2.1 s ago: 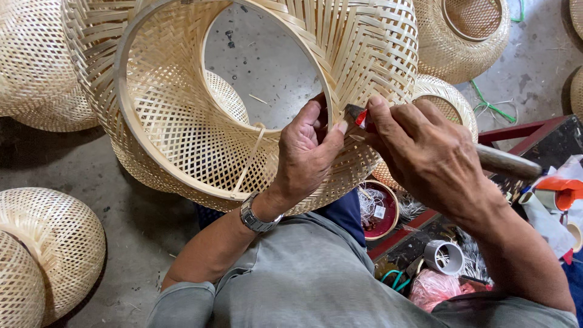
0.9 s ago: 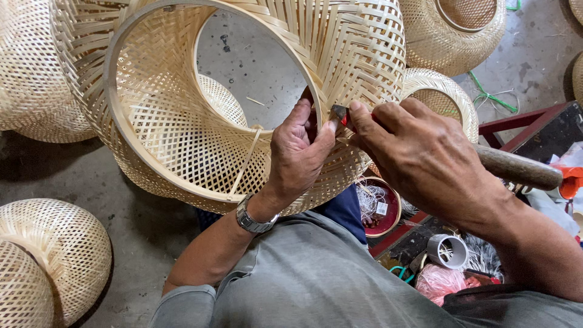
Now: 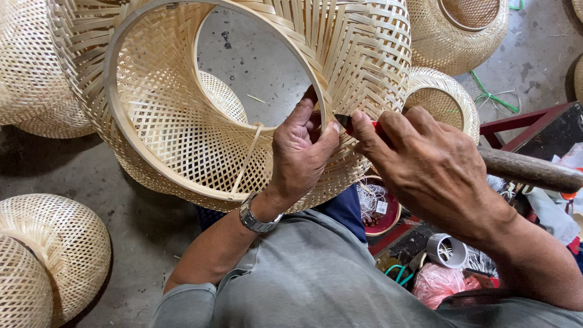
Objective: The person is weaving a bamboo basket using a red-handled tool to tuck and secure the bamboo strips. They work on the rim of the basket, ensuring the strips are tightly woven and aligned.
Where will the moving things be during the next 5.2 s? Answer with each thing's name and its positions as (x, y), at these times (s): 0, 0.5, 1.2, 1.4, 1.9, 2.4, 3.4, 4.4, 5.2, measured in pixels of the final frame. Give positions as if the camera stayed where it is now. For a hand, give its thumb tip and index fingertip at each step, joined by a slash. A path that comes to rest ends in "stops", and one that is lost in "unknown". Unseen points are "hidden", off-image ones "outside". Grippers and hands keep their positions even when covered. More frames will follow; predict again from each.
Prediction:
long-handled knife with red wrap: (455, 151) (450, 179) (441, 190) (438, 187) (444, 190) (445, 175) (436, 146) (411, 146) (413, 118)
left hand: (337, 124)/(340, 101) (339, 125)/(337, 95) (340, 126)/(337, 90) (338, 124)/(336, 92) (338, 124)/(340, 96) (334, 119)/(337, 95) (328, 117)/(329, 85) (328, 116)/(328, 84) (327, 126)/(326, 96)
right hand: (372, 156)/(358, 115) (365, 145)/(363, 113) (372, 153)/(366, 117) (373, 164)/(362, 116) (372, 166)/(363, 119) (377, 155)/(362, 110) (356, 142)/(347, 105) (337, 167)/(339, 107) (358, 119)/(346, 98)

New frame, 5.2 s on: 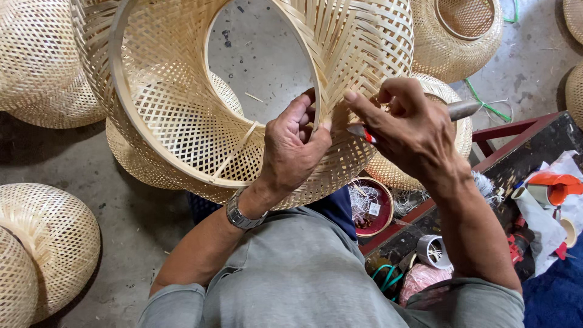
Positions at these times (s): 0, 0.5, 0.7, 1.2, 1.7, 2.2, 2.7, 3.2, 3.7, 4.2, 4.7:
large woven bamboo basket: (242, 78) (244, 79) (244, 79) (245, 80) (246, 82) (214, 55) (217, 79) (235, 78) (228, 84) stops
long-handled knife with red wrap: (414, 120) (410, 131) (410, 131) (409, 122) (416, 100) (392, 122) (382, 137) (433, 151) (435, 143) (427, 144) (444, 151)
left hand: (329, 124)/(329, 94) (326, 124)/(326, 93) (326, 123)/(326, 93) (330, 123)/(331, 97) (284, 69)/(303, 60) (312, 66)/(315, 52) (329, 103)/(320, 61) (338, 110)/(339, 93) (335, 118)/(337, 95) stops
right hand: (359, 119)/(349, 97) (356, 142)/(343, 120) (356, 140)/(341, 118) (374, 103)/(395, 69) (362, 102)/(426, 40) (343, 114)/(405, 65) (341, 131)/(392, 82) (384, 138)/(394, 97) (359, 134)/(370, 91) (354, 139)/(360, 96) (363, 140)/(370, 100)

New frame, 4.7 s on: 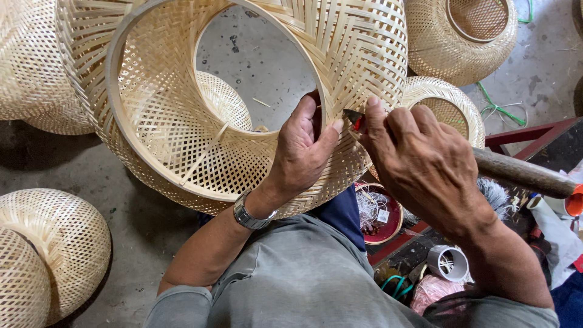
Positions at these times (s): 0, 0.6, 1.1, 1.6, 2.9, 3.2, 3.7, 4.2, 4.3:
large woven bamboo basket: (232, 87) (232, 87) (231, 87) (234, 87) (234, 86) (236, 86) (251, 86) (206, 58) (207, 60)
long-handled knife with red wrap: (451, 154) (441, 150) (443, 153) (435, 150) (418, 138) (418, 104) (415, 119) (361, 145) (365, 147)
left hand: (340, 123)/(343, 100) (342, 124)/(344, 98) (340, 123)/(346, 99) (338, 125)/(343, 98) (341, 122)/(344, 98) (346, 121)/(344, 109) (286, 22)/(293, 20) (277, 58)/(285, 49) (286, 70)/(295, 65)
right hand: (368, 142)/(375, 102) (365, 146)/(363, 111) (368, 147)/(372, 115) (362, 147)/(363, 110) (381, 122)/(391, 89) (371, 114)/(419, 45) (369, 124)/(418, 66) (322, 145)/(372, 95) (324, 145)/(372, 95)

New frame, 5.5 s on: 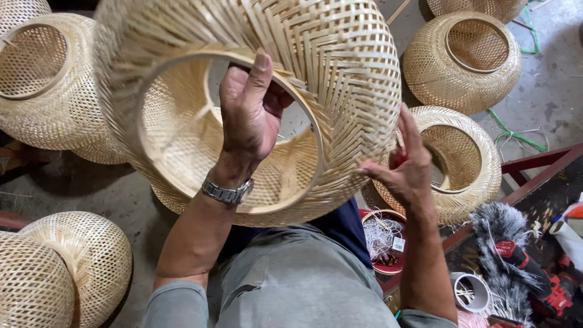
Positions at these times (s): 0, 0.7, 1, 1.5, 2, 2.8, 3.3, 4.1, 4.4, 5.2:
large woven bamboo basket: (247, 98) (245, 115) (248, 116) (247, 117) (241, 110) (240, 114) stops
long-handled knife with red wrap: (399, 159) (394, 165) (396, 165) (397, 162) (395, 147) (414, 162) (429, 153) (433, 159) (433, 158) (439, 185)
left hand: (260, 60)/(272, 69) (305, 105)/(293, 109) (334, 146)/(324, 106) (313, 129)/(323, 133) (323, 128)/(321, 95) (335, 140)/(327, 103) (333, 140)/(329, 109) (336, 143)/(333, 116) (336, 142)/(333, 116) (339, 142)/(334, 122)
right hand: (362, 165)/(401, 101) (358, 170)/(399, 113) (363, 170)/(398, 119) (362, 168)/(399, 115) (360, 151)/(397, 99) (397, 153)/(404, 121) (362, 148)/(367, 107) (361, 152)/(365, 113) (358, 158)/(365, 119) (370, 163)/(360, 121)

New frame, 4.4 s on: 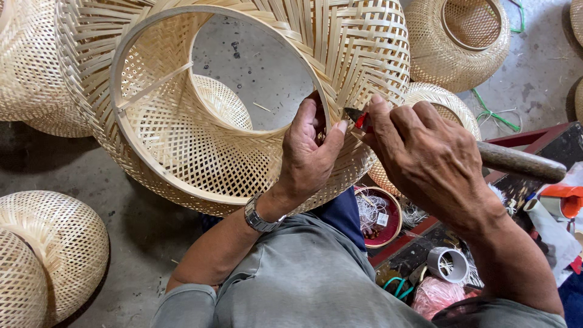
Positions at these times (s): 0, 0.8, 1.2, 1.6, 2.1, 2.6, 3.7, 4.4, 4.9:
large woven bamboo basket: (233, 89) (234, 90) (231, 92) (243, 89) (266, 85) (260, 86) stops
long-handled knife with red wrap: (451, 145) (457, 174) (455, 183) (422, 138) (423, 160) (466, 163) (473, 172) (448, 166) (459, 168)
left hand: (343, 124)/(341, 95) (346, 125)/(342, 102) (346, 123)/(347, 109) (325, 101)/(330, 92) (339, 118)/(350, 97) (346, 131)/(353, 102) (350, 133)/(356, 116) (349, 134)/(358, 108) (347, 135)/(354, 121)
right hand: (367, 142)/(379, 100) (381, 148)/(374, 102) (381, 149)/(376, 102) (372, 125)/(373, 91) (392, 152)/(403, 127) (380, 157)/(378, 120) (397, 164)/(385, 123) (379, 159)/(375, 126) (376, 160)/(372, 134)

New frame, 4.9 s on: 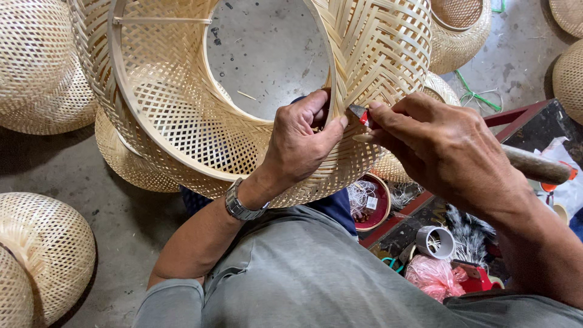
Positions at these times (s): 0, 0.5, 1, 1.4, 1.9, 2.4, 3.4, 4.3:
large woven bamboo basket: (251, 73) (250, 73) (244, 73) (243, 72) (247, 71) (247, 71) (249, 70) (279, 80)
long-handled knife with red wrap: (457, 146) (441, 145) (442, 164) (425, 171) (426, 165) (431, 164) (462, 144) (449, 141)
left hand: (344, 119)/(350, 105) (344, 116)/(351, 92) (345, 115)/(353, 89) (342, 120)/(355, 84) (342, 110)/(353, 84) (340, 111)/(351, 89) (343, 114)/(355, 100) (349, 124)/(367, 108)
right hand: (375, 142)/(370, 116) (373, 145)/(363, 109) (373, 148)/(368, 110) (371, 141)/(369, 102) (381, 149)/(371, 102) (371, 147)/(371, 109) (380, 139)/(390, 101) (377, 151)/(373, 114)

